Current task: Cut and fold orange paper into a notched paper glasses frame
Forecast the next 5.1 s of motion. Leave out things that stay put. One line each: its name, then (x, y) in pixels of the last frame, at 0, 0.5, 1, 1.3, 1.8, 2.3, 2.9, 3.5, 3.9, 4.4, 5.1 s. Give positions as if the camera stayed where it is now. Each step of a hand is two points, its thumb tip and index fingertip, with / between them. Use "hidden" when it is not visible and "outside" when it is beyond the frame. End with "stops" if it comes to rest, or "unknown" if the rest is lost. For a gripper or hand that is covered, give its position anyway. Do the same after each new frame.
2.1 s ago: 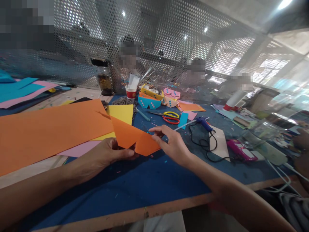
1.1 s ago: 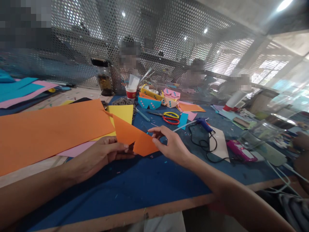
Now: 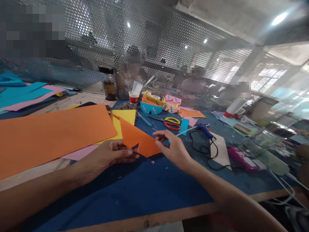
orange paper glasses frame: (138, 139) (135, 141) (135, 142) (135, 141) (136, 140) (136, 139) (135, 139) (148, 167) (147, 167) (147, 169) (147, 171)
right hand: (157, 141)/(152, 136) (153, 144)/(149, 139) (152, 145)/(148, 139) (153, 144)/(149, 139) (153, 143)/(149, 138) (154, 143)/(150, 138) (155, 145)/(149, 138) (154, 146)/(145, 145) (154, 146)/(143, 147) (149, 151)/(142, 153) (140, 163)/(144, 164)

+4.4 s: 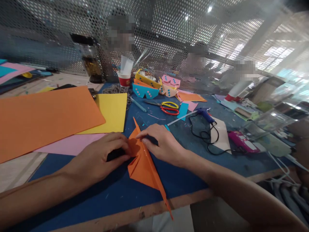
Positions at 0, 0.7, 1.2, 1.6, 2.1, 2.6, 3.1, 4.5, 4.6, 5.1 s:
orange paper glasses frame: (142, 158) (142, 161) (142, 161) (142, 163) (142, 164) (142, 165) (142, 166) (142, 162) stops
left hand: (131, 153)/(129, 157) (132, 152)/(129, 155) (131, 152)/(129, 155) (131, 151)/(129, 154) (130, 150)/(130, 154) (130, 150)/(129, 154) (130, 151)/(128, 153) (132, 150)/(128, 153) (133, 150)/(129, 153) (124, 147)/(127, 149)
right hand: (143, 139)/(136, 141) (133, 152)/(139, 153) (132, 157)/(139, 155) (134, 154)/(141, 156) (136, 152)/(141, 157) (137, 152)/(141, 157) (137, 152)/(141, 155) (141, 148)/(135, 158) (142, 149)/(136, 158) (143, 151)/(137, 160)

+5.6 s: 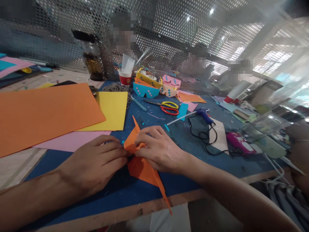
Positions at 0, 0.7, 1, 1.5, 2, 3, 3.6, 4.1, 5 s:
orange paper glasses frame: (141, 160) (141, 160) (140, 160) (141, 160) (141, 160) (141, 160) (140, 163) (142, 157) (141, 154)
left hand: (119, 157)/(128, 164) (120, 158)/(130, 163) (118, 152)/(128, 164) (109, 155)/(127, 163) (110, 160)/(127, 162) (112, 155)/(130, 159) (118, 155)/(126, 161) (110, 154)/(124, 159) (117, 144)/(131, 148)
right hand: (141, 148)/(138, 156) (141, 148)/(136, 154) (141, 147)/(137, 154) (141, 149)/(136, 155) (141, 149)/(136, 155) (142, 147)/(135, 154) (133, 152)/(135, 155) (143, 142)/(135, 147) (146, 133)/(134, 134)

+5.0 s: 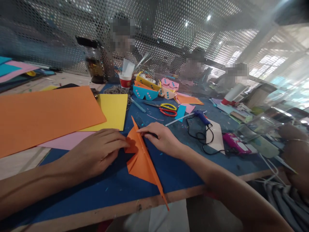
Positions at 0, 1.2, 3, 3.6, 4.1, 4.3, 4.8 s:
orange paper glasses frame: (141, 153) (136, 125) (135, 126) (128, 140) (144, 148) (143, 149) (136, 147)
left hand: (117, 144)/(130, 148) (119, 128)/(120, 129) unknown
right hand: (145, 134)/(134, 134) (154, 122)/(148, 122) (153, 124)/(147, 123) (155, 126)/(148, 127) (152, 129)/(148, 131) (151, 130)/(147, 132) (147, 128)/(142, 121)

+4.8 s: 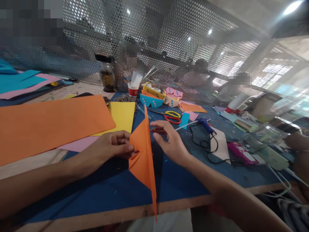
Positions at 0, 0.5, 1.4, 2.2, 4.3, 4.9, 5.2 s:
left hand: (137, 147)/(131, 143) (137, 145)/(132, 144) (139, 159)/(136, 147) (137, 155)/(139, 144) (136, 142)/(132, 127) (134, 145)/(134, 145) (131, 147)/(133, 151)
right hand: (154, 134)/(149, 127) (149, 140)/(147, 128) (149, 139)/(147, 131) (149, 139)/(145, 134) (146, 149)/(144, 138) (145, 117)/(144, 117) (146, 114)/(146, 115)

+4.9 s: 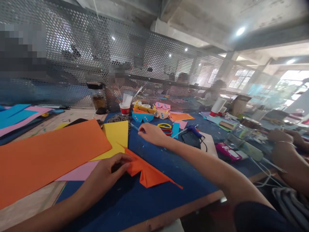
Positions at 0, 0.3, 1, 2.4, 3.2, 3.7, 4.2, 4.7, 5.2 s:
orange paper glasses frame: (143, 169) (143, 172) (142, 178) (136, 144) (139, 152) stops
teal pen: (137, 128) (137, 129) (153, 137) (149, 150) (150, 152) (150, 158) (146, 164) (161, 147) (159, 141)
translucent pen cap: (133, 125) (131, 127) (143, 131) (141, 145) (142, 149) (141, 158) (129, 148) (119, 139) (134, 134)
left hand: (132, 163)/(132, 163) (129, 166)/(131, 169) (130, 164)/(133, 165) (143, 154)/(135, 156) (150, 170)/(146, 176) (140, 159)/(141, 155) (139, 170)/(142, 170) (122, 141)/(121, 141) (135, 141)/(134, 141)
right hand: (139, 133)/(139, 134) (140, 131)/(140, 131) (151, 141)/(152, 139) (147, 157)/(149, 155) (150, 158)/(153, 156) (152, 162)/(154, 160) (144, 166)/(147, 178) (150, 149)/(145, 143) (154, 145)/(152, 141)

